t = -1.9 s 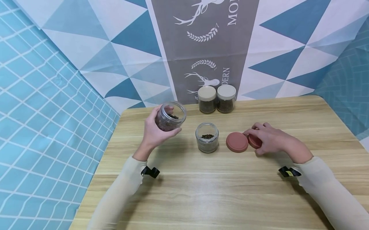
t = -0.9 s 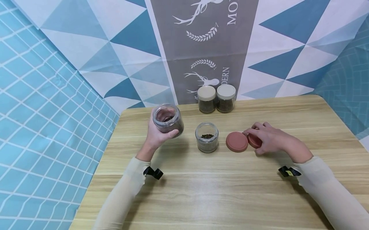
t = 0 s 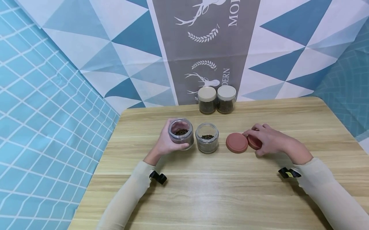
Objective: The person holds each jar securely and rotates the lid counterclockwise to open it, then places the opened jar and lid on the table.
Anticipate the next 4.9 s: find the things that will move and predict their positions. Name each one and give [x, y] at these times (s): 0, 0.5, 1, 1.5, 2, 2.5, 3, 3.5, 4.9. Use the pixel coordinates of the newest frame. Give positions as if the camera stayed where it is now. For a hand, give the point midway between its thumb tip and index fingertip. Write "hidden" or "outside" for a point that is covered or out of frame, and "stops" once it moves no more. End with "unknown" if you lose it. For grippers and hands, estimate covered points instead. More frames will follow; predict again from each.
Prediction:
left hand: [182, 134] [183, 136] [184, 139] [184, 140] [185, 139] [181, 130] [177, 120] [176, 119] [179, 124]
right hand: [248, 146] [248, 146] [248, 146] [248, 146] [248, 146] [246, 144] [246, 132] [241, 118] [224, 97]

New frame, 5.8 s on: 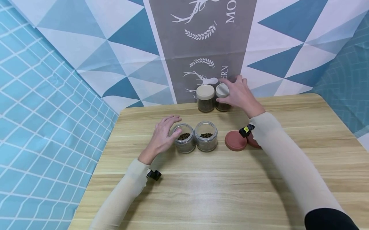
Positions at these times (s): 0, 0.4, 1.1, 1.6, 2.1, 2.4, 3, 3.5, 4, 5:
tall glass jar with dark pieces: [223, 104] [221, 105] [222, 105] [224, 106] [225, 106] [224, 106] [225, 107] [225, 105] [227, 95] [223, 87]
white jar lid: [223, 90] [221, 91] [221, 92] [222, 93] [222, 93] [222, 93] [222, 93] [224, 90] [226, 81] [235, 77]
right hand: [215, 88] [213, 90] [214, 91] [216, 93] [217, 93] [217, 93] [217, 94] [218, 89] [220, 80] [226, 73]

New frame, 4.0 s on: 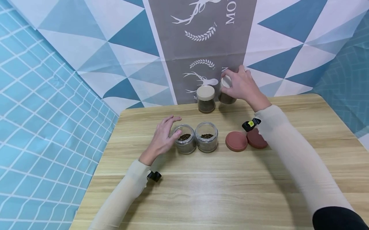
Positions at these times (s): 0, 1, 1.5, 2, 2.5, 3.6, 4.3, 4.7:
tall glass jar with dark pieces: [227, 96] [223, 88] [223, 88] [222, 91] [220, 97] [214, 111] stops
white jar lid: [227, 82] [235, 78] [237, 79] [238, 84] [237, 92] [232, 107] stops
right hand: [221, 81] [226, 74] [228, 74] [230, 78] [230, 87] [226, 102] stops

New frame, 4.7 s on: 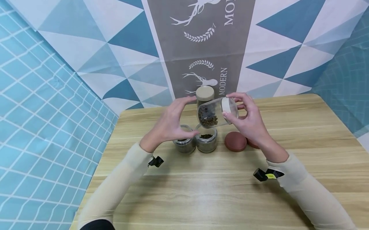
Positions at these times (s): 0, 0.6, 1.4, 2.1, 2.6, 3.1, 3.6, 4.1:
white jar lid: [229, 109] [227, 110] [223, 111] [224, 110] [224, 111] [222, 111] [223, 112] [224, 114]
left hand: [195, 115] [209, 116] stops
right hand: [224, 105] [221, 106] [216, 107] [218, 101] [218, 102] [215, 106] [216, 108] [219, 115]

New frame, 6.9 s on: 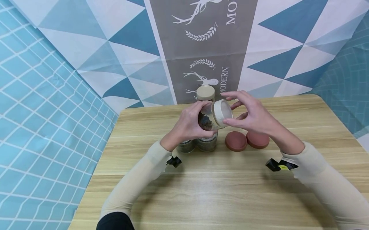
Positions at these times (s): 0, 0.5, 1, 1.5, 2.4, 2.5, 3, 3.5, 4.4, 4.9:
right hand: [221, 108] [217, 110] [216, 114] [220, 119] [219, 109] [217, 111] [217, 116] [219, 118] [216, 112] [217, 119]

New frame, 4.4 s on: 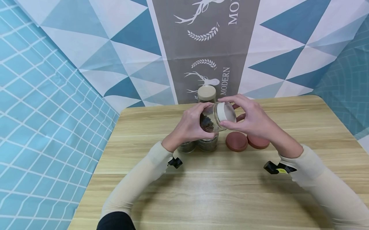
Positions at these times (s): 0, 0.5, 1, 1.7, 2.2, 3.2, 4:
white jar lid: [226, 114] [226, 116] [230, 114] [245, 112] [264, 110] [286, 109] [282, 117]
right hand: [218, 112] [219, 119] [223, 118] [237, 115] [258, 113] [281, 112] [275, 121]

